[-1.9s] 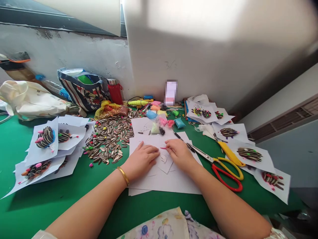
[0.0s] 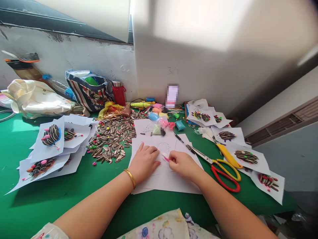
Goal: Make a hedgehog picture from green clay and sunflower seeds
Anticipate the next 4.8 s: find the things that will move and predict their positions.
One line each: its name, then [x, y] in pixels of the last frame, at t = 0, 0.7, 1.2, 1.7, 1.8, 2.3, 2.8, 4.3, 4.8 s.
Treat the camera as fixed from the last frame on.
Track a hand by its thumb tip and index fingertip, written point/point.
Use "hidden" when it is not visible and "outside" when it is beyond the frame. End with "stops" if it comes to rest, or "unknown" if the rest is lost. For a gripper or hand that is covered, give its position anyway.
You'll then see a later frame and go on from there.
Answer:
pink clay sculpting tool: [166, 159] [170, 149] [169, 149] [170, 149] [170, 149] [173, 145] [165, 149] [169, 155] [170, 156]
left hand: [159, 162]/[161, 154] [159, 157]/[158, 159] [166, 159]/[165, 160] [159, 149]/[160, 148] [160, 150]/[163, 148] [158, 148]/[161, 148] [160, 152]/[157, 152] [164, 165]/[165, 151] [165, 165]/[163, 150]
right hand: [173, 162]/[172, 165] [171, 151]/[172, 154] [173, 152]/[172, 154] [173, 152]/[173, 153] [174, 152]/[173, 154] [176, 147]/[175, 149] [170, 151]/[165, 152] [173, 156]/[172, 157] [176, 158]/[174, 159]

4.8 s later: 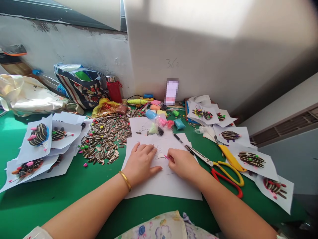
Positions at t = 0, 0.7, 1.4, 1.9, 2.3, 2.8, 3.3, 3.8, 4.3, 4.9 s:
left hand: [161, 168]/[159, 152] [161, 168]/[159, 151] [161, 167]/[159, 152] [160, 167]/[163, 155] [160, 167]/[163, 157] stops
right hand: [172, 160]/[170, 161] [172, 156]/[170, 157] [165, 157]/[169, 161] [168, 157]/[170, 162] [169, 157]/[171, 162] [173, 156]/[172, 160] [175, 159]/[173, 161] [173, 156]/[173, 159] [176, 159]/[173, 157] [171, 161]/[171, 162]

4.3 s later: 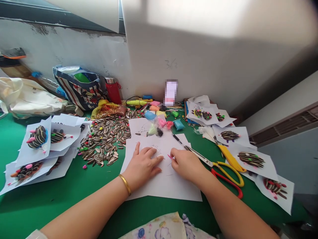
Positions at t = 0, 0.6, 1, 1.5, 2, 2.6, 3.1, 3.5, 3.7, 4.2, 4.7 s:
pink clay sculpting tool: [170, 157] [166, 160] [168, 157] [166, 155] [165, 154] [165, 154] [165, 153] [165, 153] [165, 153] [163, 156] [161, 158]
left hand: [160, 168]/[164, 158] [160, 169]/[164, 158] [160, 169]/[164, 158] [160, 168]/[160, 156] [160, 169]/[162, 160] [161, 171]/[164, 158] [163, 172]/[166, 159] [163, 172]/[165, 159] [162, 171]/[164, 154] [149, 157]/[150, 145] [146, 151]/[146, 151]
right hand: [175, 159]/[173, 158] [170, 162]/[171, 163] [172, 160]/[173, 162] [170, 154]/[169, 157] [170, 154]/[169, 156] [170, 154]/[168, 155] [171, 154]/[168, 155] [170, 154]/[168, 155] [170, 154]/[169, 156] [169, 156]/[165, 158] [166, 158]/[162, 160]

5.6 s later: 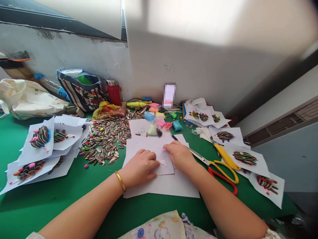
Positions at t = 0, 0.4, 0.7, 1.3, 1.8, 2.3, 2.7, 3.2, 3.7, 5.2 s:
left hand: [156, 175]/[160, 168] [141, 147]/[143, 148] [144, 150]/[151, 147] [141, 145]/[145, 143] [154, 176]/[156, 145] [151, 170]/[155, 145] [154, 164]/[153, 151] [145, 150]/[150, 144] [142, 149]/[147, 148] [148, 157]/[155, 160]

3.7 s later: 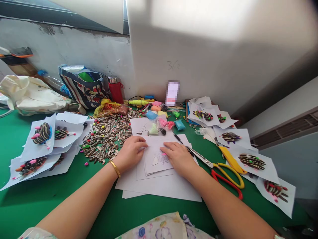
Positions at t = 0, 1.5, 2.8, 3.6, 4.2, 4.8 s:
left hand: [143, 149]/[148, 147] [149, 157]/[156, 160] [149, 158]/[158, 155] stops

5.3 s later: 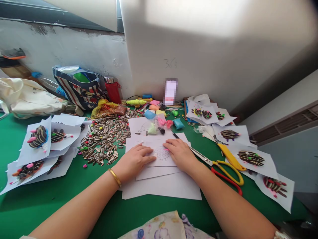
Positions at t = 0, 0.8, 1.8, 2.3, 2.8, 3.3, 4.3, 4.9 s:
left hand: [147, 160]/[157, 160] [145, 159]/[155, 160] [145, 159]/[156, 159] [144, 159]/[156, 157] [143, 159]/[156, 155] [146, 159]/[158, 158] [151, 161]/[153, 154] [151, 156]/[152, 153]

